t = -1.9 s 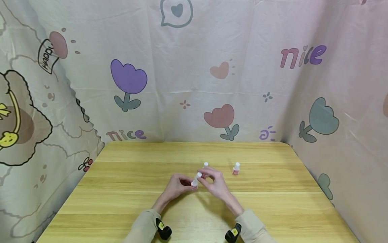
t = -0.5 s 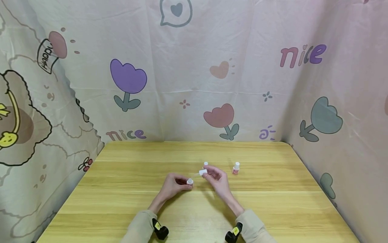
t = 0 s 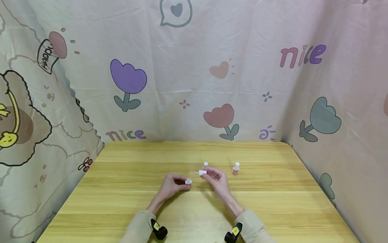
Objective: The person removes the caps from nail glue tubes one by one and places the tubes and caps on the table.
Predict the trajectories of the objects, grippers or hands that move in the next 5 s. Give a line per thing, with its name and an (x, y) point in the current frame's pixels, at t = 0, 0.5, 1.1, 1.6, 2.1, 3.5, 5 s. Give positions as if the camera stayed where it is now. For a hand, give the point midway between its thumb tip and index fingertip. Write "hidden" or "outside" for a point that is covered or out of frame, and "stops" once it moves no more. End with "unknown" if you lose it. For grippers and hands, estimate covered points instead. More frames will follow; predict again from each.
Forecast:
small pink nail glue bottle: (189, 184) (187, 184) (186, 183) (185, 183) (185, 182) (178, 179) (172, 171)
white nail glue cap: (202, 173) (201, 173) (200, 175) (201, 174) (200, 175) (195, 177) (181, 170)
left hand: (186, 187) (185, 187) (184, 186) (182, 186) (182, 186) (174, 182) (168, 174)
right hand: (200, 174) (198, 176) (197, 175) (196, 175) (196, 176) (190, 178) (176, 173)

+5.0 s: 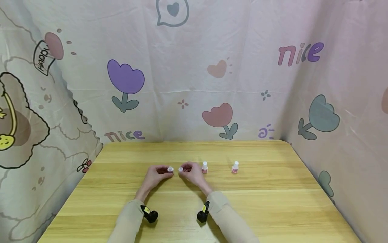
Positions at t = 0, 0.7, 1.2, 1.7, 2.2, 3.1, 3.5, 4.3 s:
left hand: (168, 174) (168, 172) (168, 172) (167, 172) (165, 171) (160, 173) (168, 176) (188, 175)
right hand: (175, 173) (174, 172) (174, 172) (174, 172) (177, 172) (188, 179) (200, 181) (214, 179)

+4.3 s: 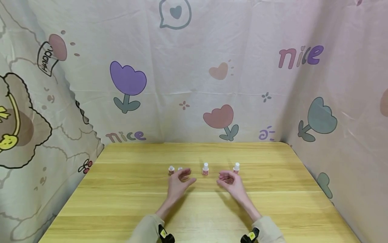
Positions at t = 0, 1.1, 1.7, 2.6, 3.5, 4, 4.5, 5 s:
small pink nail glue bottle: (206, 171) (206, 171) (206, 171) (205, 173) (201, 180) (200, 184) (201, 187) (200, 188)
white nail glue cap: (206, 165) (206, 165) (206, 166) (206, 168) (201, 175) (200, 179) (201, 181) (201, 182)
left hand: (189, 176) (199, 173) (202, 172) (203, 175) (199, 184) (198, 188) stops
right hand: (215, 180) (217, 181) (217, 181) (217, 182) (216, 182) (210, 183) (203, 185) (198, 185)

